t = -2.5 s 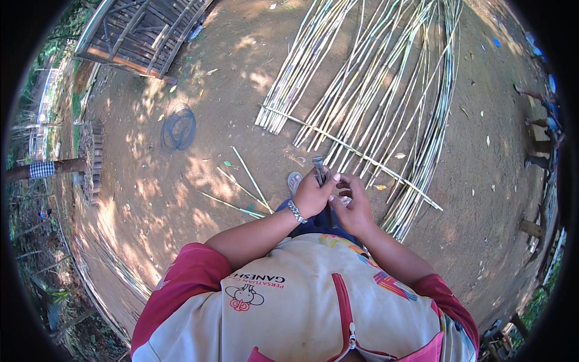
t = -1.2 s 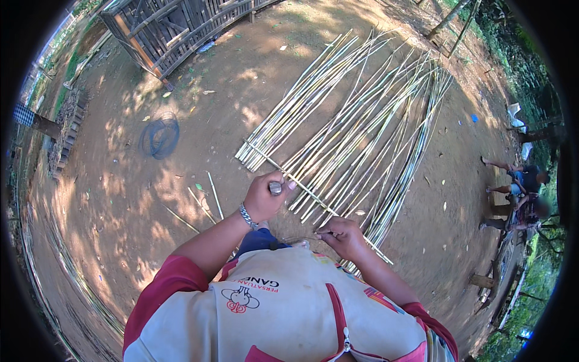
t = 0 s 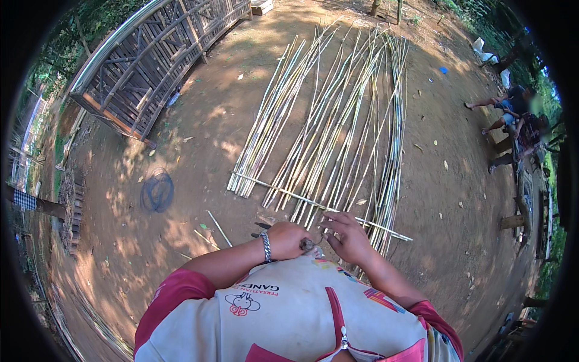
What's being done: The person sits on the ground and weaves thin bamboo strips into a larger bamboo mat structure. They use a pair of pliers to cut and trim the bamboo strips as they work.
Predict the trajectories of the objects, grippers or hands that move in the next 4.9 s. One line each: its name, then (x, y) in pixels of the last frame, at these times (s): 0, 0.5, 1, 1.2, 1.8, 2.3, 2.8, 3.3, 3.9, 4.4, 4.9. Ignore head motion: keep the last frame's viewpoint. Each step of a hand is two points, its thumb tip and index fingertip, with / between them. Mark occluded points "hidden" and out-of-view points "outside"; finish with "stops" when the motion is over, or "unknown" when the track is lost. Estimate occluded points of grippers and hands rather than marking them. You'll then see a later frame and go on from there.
metal pliers: (291, 238) (302, 239) (306, 251) (302, 249) (301, 253) (313, 251) (305, 255) (280, 213) (243, 208) (186, 195) (160, 207)
short piece of thin wire: (320, 238) (322, 244) (323, 254) (323, 251) (333, 254) (333, 248) (323, 251) (290, 205) (253, 196) (202, 192) (187, 206)
left hand: (301, 250)/(308, 243) (312, 248)/(313, 244) (309, 257)/(313, 251) (310, 256)/(312, 250) (315, 258)/(319, 252) (323, 254)/(325, 248) (311, 260)/(315, 251) (290, 194)/(293, 193) (235, 184)/(237, 186) (165, 180)/(167, 179) (137, 196)/(138, 195)
right hand: (327, 234)/(325, 226) (332, 251)/(329, 245) (334, 256)/(330, 252) (335, 253)/(332, 249) (344, 257)/(343, 262) (336, 249)/(338, 248) (327, 250)/(332, 252) (293, 215)/(293, 201) (265, 205)/(264, 201) (247, 205)/(243, 202) (259, 212)/(251, 207)

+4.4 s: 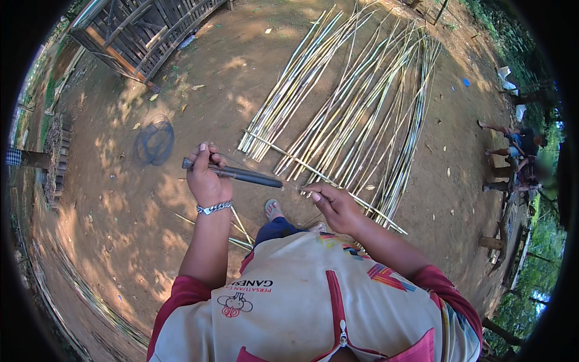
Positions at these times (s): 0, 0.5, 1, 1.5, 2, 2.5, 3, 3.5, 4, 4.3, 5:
metal pliers: (232, 173) (182, 178) (231, 190) (231, 203) (245, 234) (239, 231) (236, 239) (251, 223) (293, 162) (280, 168) (266, 191)
short piece of thin wire: (258, 173) (228, 185) hidden hidden hidden hidden hidden hidden hidden hidden hidden
left hand: (202, 148)/(204, 148) (152, 163)/(154, 162) (239, 179)/(238, 182) (240, 185)/(241, 185) (259, 239)/(256, 238) (262, 234)/(262, 234) (262, 241)/(262, 243) (269, 226)/(271, 228) (275, 154)/(279, 153) (263, 160)/(260, 159) (275, 205)/(296, 189)
right hand: (313, 197)/(306, 191) (315, 200)/(306, 194) (296, 212)/(292, 197) (316, 207)/(316, 207) (329, 243)/(333, 241) (338, 244)/(340, 242) (341, 261)/(340, 262) (348, 246)/(346, 248) (297, 184)/(294, 167) (286, 184)/(281, 174) (271, 200)/(271, 197)

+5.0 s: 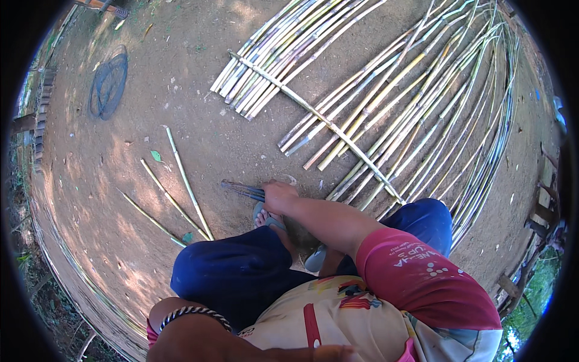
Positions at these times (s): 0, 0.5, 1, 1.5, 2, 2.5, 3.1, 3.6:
short piece of thin wire: hidden hidden hidden (422, 189) (411, 181) (409, 180) (394, 181) hidden
bunch of three pale bamboo poles: (353, 83) (353, 83) (353, 83) (376, 66) (367, 62) (367, 48) (355, 55) (343, 64)
right hand: (265, 202)/(266, 192) (297, 132)/(295, 130) (494, 147)/(484, 132) (429, 193)/(423, 186) (417, 187)/(409, 181) (412, 190)/(406, 182) (398, 185)/(391, 184) (337, 75)/(344, 78)

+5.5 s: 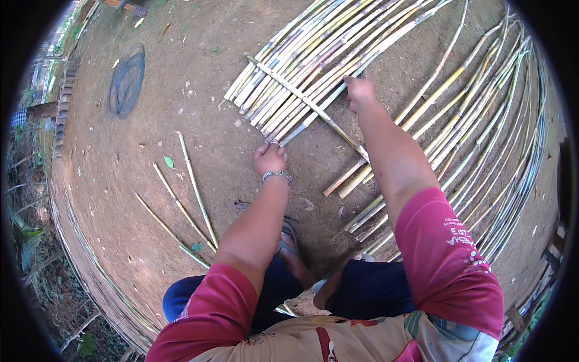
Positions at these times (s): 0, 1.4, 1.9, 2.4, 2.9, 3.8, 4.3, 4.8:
short piece of thin wire: hidden hidden hidden hidden hidden hidden (402, 75) (387, 102)
pair of yellow bamboo poles: (419, 104) (410, 111) (406, 114) (400, 112) (396, 110) (386, 97) (376, 94) (371, 92)
left hand: (275, 141)/(269, 143) (333, 185)/(331, 182) (343, 188)/(333, 178) (335, 181)/(331, 175) (326, 176)/(322, 172) (320, 175)/(305, 154) (314, 169)/(300, 152) (310, 165)/(294, 147)
right hand: (344, 76)/(359, 70) (413, 110)/(422, 116) (403, 119)/(414, 121) (396, 118)/(413, 117) (391, 114)/(406, 117) (383, 85)/(411, 94) (376, 85)/(402, 88) (368, 81)/(405, 82)

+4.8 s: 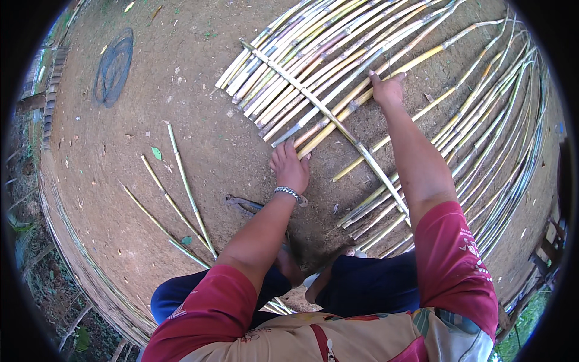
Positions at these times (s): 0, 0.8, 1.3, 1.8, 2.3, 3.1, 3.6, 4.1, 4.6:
short piece of thin wire: (389, 97) (356, 144) (375, 174) (368, 171) (355, 165) hidden hidden hidden hidden
pair of yellow bamboo poles: (373, 85) (369, 90) (356, 81) (359, 79) (361, 81) (357, 89) stops
thin yellow bamboo pole: (420, 114) (420, 114) (420, 114) (420, 114) (420, 114) (391, 94) (365, 89) (366, 92) (358, 99)
left hand: (305, 158)/(290, 139) (354, 133)/(351, 140) (357, 134)/(352, 145) (357, 132)/(350, 145) (356, 152)/(346, 156) (314, 157)/(309, 153) (280, 170)/(272, 162) (258, 145)/(266, 142) (292, 174)/(281, 174)
right hand: (370, 74)/(408, 78) (354, 91)/(359, 102) (347, 83)/(351, 88) (345, 79)/(349, 93) (346, 81)/(351, 95) (384, 91)/(395, 94) (368, 84)/(375, 87) (367, 85)/(376, 89) (388, 92)/(385, 96)

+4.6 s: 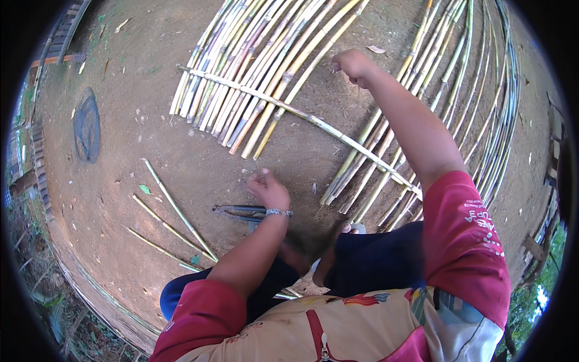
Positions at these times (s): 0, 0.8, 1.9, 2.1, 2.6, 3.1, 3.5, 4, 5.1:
bunch of greenish bamboo poles: (382, 116) (374, 93) (326, 76) stops
left hand: (264, 169)/(257, 171) (333, 167)/(327, 160) (274, 175)/(265, 155) (257, 180)/(250, 176) (262, 164)/(260, 169) (260, 168)/(260, 169) (264, 160)/(262, 159) (258, 151)/(260, 156) (262, 160)/(268, 160)
right hand: (330, 59)/(332, 64) (375, 89)/(384, 89) (332, 65)/(337, 64) (332, 64)/(338, 61) (332, 65)/(340, 62) (328, 70)/(337, 68) (330, 67)/(339, 63) (329, 67)/(339, 65) (334, 63)/(342, 61)

